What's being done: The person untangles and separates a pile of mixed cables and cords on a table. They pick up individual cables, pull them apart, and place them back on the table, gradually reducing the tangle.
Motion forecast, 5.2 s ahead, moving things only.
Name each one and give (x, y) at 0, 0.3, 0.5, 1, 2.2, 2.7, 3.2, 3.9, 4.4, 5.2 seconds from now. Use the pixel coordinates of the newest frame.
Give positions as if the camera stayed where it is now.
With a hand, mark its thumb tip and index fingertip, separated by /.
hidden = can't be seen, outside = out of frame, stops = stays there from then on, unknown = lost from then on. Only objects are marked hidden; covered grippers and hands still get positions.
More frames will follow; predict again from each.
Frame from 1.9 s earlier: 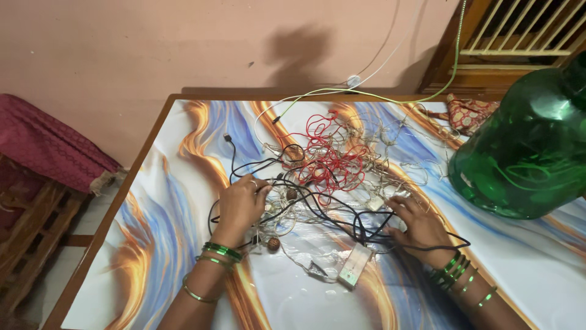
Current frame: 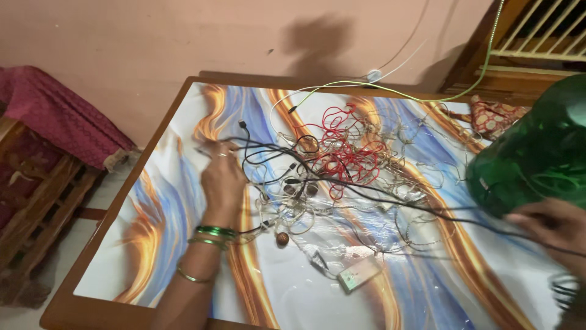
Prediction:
long thick black cable: (366, 191) (352, 188) (332, 206) (341, 209) (379, 228) (393, 235) (399, 238) (405, 249) (408, 242) (398, 237)
left hand: (233, 158)/(236, 148) (186, 149)/(184, 146) (157, 151)/(152, 147) (271, 172)/(274, 159) (340, 241)/(358, 230) (371, 285)/(398, 264) (356, 242)/(357, 221) (360, 246)/(356, 263) (361, 240)/(368, 232) (346, 219)/(357, 209)

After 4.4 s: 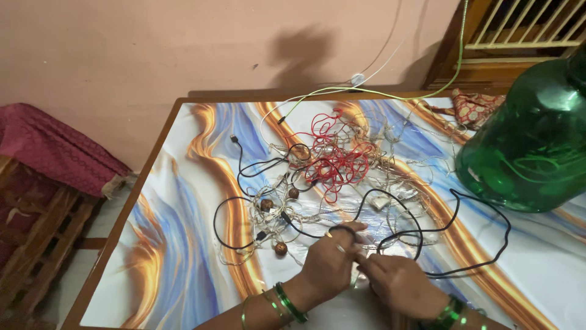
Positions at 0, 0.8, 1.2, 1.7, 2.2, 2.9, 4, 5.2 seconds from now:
long thick black cable: (398, 237) (389, 232) (381, 226) (381, 232) (381, 223) (373, 219) (357, 232) (365, 216)
left hand: (353, 239)/(359, 230) (336, 221)/(346, 210) (347, 237)/(338, 228) (297, 214)/(280, 215) (337, 219)/(328, 247) (353, 239)/(338, 214) (356, 249)/(367, 223) (330, 226)/(316, 233)
right hand: (368, 279)/(357, 264) (366, 281)/(345, 254) (417, 239)/(399, 217) (523, 196)/(538, 178) (450, 229)/(463, 194) (373, 259)/(364, 246) (371, 262)/(364, 242) unknown

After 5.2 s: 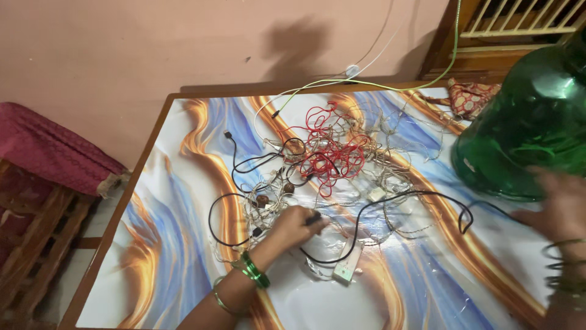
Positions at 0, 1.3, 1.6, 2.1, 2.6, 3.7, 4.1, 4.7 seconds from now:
long thick black cable: (362, 213) (341, 221) (347, 236) (331, 216) (341, 236) (342, 229) (320, 209) (266, 167)
left hand: (327, 223)/(313, 230) (350, 252)/(336, 201) (343, 254)/(338, 238) (309, 227)/(337, 196) (348, 261)/(335, 249) (338, 243)/(336, 243) (313, 217)/(309, 226) (267, 184)/(262, 179)

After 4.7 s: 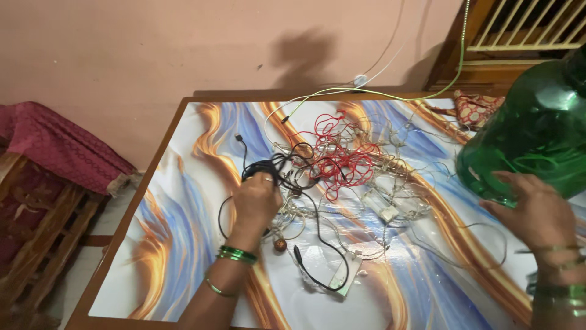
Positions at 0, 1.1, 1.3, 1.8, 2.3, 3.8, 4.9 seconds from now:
long thick black cable: (273, 171) (308, 171) (296, 172) (302, 184) (311, 204) (329, 215) (321, 206)
left hand: (273, 187)/(269, 183) (315, 179)/(314, 182) (298, 183)/(298, 185) (304, 198)/(304, 195) (314, 220)/(308, 217) (345, 244)/(329, 227) (328, 222)/(323, 220)
right hand: (480, 207)/(492, 179) (427, 155)/(417, 160) (541, 93)/(550, 101) (512, 154)/(516, 156) (369, 237)/(362, 230) (357, 235)/(357, 229) (387, 238)/(380, 232)

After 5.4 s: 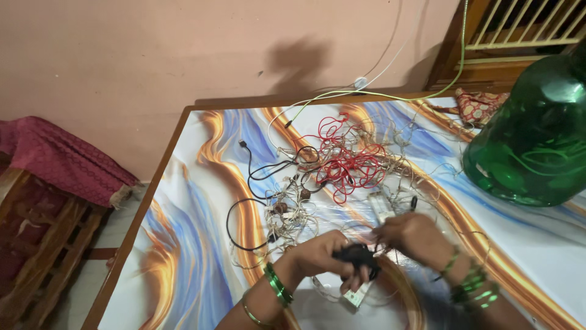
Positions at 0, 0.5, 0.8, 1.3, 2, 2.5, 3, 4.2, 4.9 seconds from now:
long thick black cable: (357, 259) (347, 215) (356, 226) (311, 199) (339, 218) (311, 198) (322, 202) (332, 201) (349, 226)
left hand: (353, 272)/(362, 276) (373, 261)/(365, 199) (354, 244)/(352, 244) (317, 210)/(313, 220) (339, 232)/(332, 240) (314, 209)/(313, 217) (329, 221)/(324, 215) (361, 241)/(349, 204) (346, 236)/(353, 237)
right hand: (384, 242)/(374, 234) (368, 273)/(358, 264) (381, 255)/(368, 250) (390, 210)/(380, 204) (412, 196)/(410, 190) (396, 283)/(392, 282) (439, 185)/(439, 178) (369, 249)/(363, 239) (361, 240)/(352, 237)

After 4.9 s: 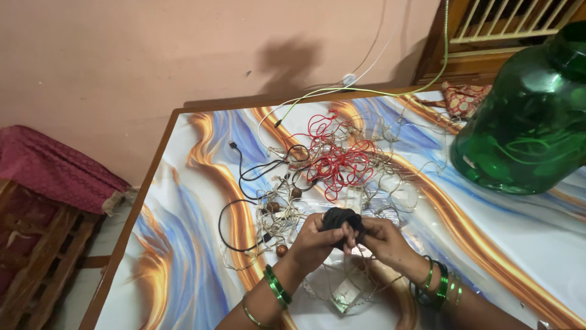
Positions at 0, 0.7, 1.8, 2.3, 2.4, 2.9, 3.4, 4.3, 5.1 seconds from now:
string lights with white controller box: (350, 291) (350, 291) (350, 291) (350, 291) (350, 291) (350, 291) (361, 284) (411, 231) (428, 214)
thin black USB cable: (244, 189) (244, 189) (244, 189) (244, 189) (244, 189) (244, 189) (244, 189) (252, 203) (244, 195)
left hand: (339, 233)/(345, 234) (341, 243)/(349, 234) (355, 253)/(351, 236) (304, 224)/(298, 217) (305, 225)/(299, 220) (337, 263)/(331, 237) (327, 246)/(322, 225) (267, 207)/(235, 187) (255, 230)/(260, 223)
right hand: (354, 236)/(345, 234) (362, 228)/(352, 234) outside (554, 79)/(555, 67) (554, 82)/(553, 68) (464, 162)/(452, 143) (377, 290)/(366, 271) (398, 238)/(392, 235) (384, 246)/(374, 239)

